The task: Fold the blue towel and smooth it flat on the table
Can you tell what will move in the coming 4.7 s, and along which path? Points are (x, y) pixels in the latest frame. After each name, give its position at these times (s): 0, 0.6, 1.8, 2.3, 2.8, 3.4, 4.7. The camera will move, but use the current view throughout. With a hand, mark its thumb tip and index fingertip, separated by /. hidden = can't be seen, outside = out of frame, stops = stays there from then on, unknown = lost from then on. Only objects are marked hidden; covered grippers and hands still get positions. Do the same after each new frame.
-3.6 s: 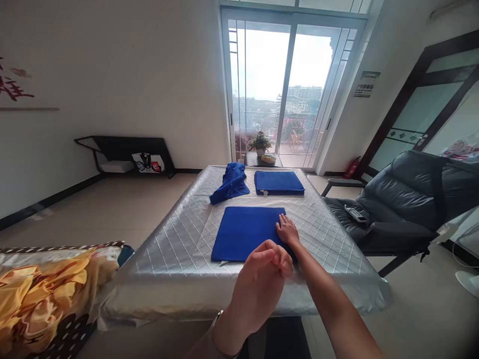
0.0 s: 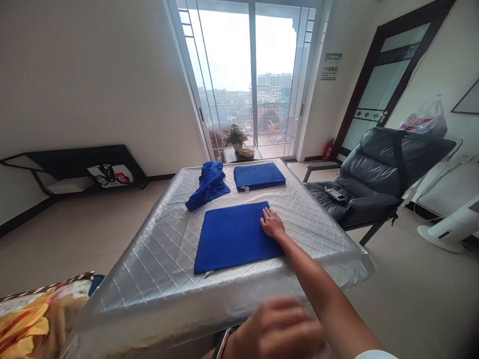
right hand: (261, 218)/(263, 209) (261, 218)/(264, 209) (270, 245)/(267, 230) (267, 242)/(267, 229) (268, 242)/(268, 229) (263, 233)/(266, 221) (264, 233)/(266, 222)

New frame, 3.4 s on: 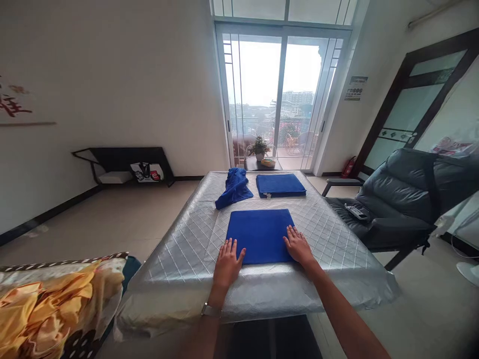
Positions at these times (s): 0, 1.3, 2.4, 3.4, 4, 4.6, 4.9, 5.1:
left hand: (245, 249)/(236, 240) (247, 239)/(237, 229) (243, 240)/(232, 231) (255, 224)/(247, 218) (241, 225)/(231, 219) (240, 225)/(230, 220) (257, 224)/(250, 216) (283, 222)/(278, 214)
right hand: (285, 238)/(287, 228) (285, 239)/(287, 229) (283, 227)/(285, 219) (283, 227)/(285, 219) (282, 225)/(284, 216) (281, 217)/(283, 210) unknown

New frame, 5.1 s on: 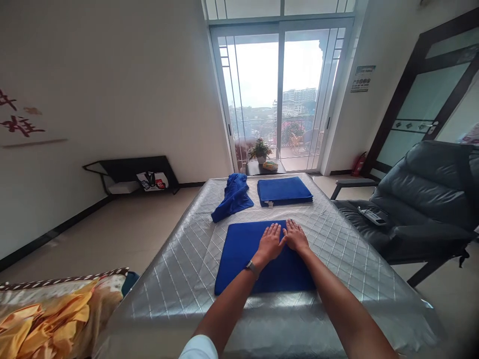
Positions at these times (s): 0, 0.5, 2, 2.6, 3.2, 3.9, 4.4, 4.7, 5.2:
left hand: (286, 237)/(280, 226) (266, 229)/(260, 222) (243, 229)/(237, 223) (242, 230)/(236, 223) (241, 229)/(237, 224) (239, 230)/(240, 227) (240, 230)/(239, 225) (256, 230)/(253, 225) (290, 228)/(287, 222)

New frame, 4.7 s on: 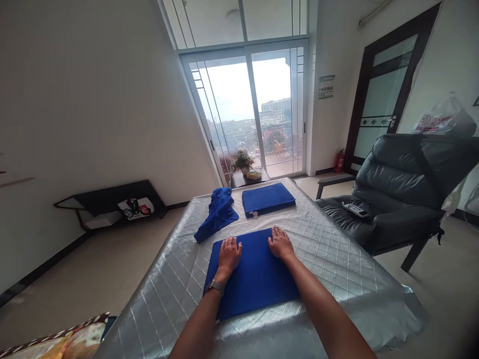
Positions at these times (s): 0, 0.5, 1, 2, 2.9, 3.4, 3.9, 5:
left hand: (241, 243)/(239, 238) (274, 235)/(272, 230) (229, 245)/(221, 239) (226, 244)/(220, 239) stops

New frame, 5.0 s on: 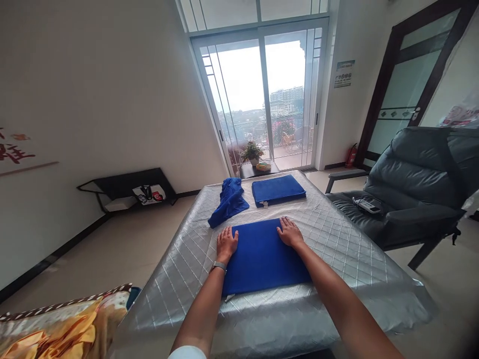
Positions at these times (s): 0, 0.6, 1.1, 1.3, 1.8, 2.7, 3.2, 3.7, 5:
left hand: (236, 233)/(232, 227) (237, 232)/(232, 227) (236, 232)/(231, 226) (236, 232)/(231, 227) (265, 226)/(259, 219) (238, 234)/(230, 228) (239, 233)/(231, 228) (258, 229)/(250, 221) (240, 248)/(231, 240)
right hand: (278, 228)/(281, 219) (278, 228)/(281, 219) (278, 228)/(281, 219) (278, 228)/(281, 219) (278, 228)/(281, 219) (278, 228)/(281, 219) (281, 233)/(283, 224) (281, 240)/(284, 228) (284, 250)/(287, 237)

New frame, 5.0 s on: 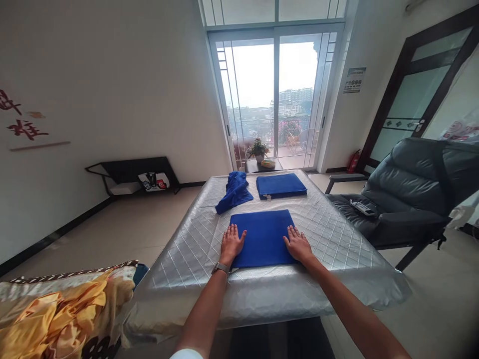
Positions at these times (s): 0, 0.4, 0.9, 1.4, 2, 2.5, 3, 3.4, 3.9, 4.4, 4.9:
left hand: (245, 232)/(236, 225) (256, 232)/(249, 224) (273, 241)/(266, 231) (245, 250)/(236, 239) (245, 250)/(235, 239) (245, 251)/(234, 240) (290, 253)/(286, 240) (250, 258)/(244, 244) (245, 261)/(236, 247) (246, 261)/(236, 247) (264, 247)/(265, 250)
right hand: (284, 236)/(287, 226) (285, 238)/(288, 228) (285, 239)/(288, 228) (285, 238)/(288, 228) (287, 250)/(288, 238) (286, 250)/(289, 238) (288, 252)/(288, 239) (287, 251)/(288, 238) (287, 251)/(288, 238) (285, 239)/(288, 229) (286, 240)/(288, 229)

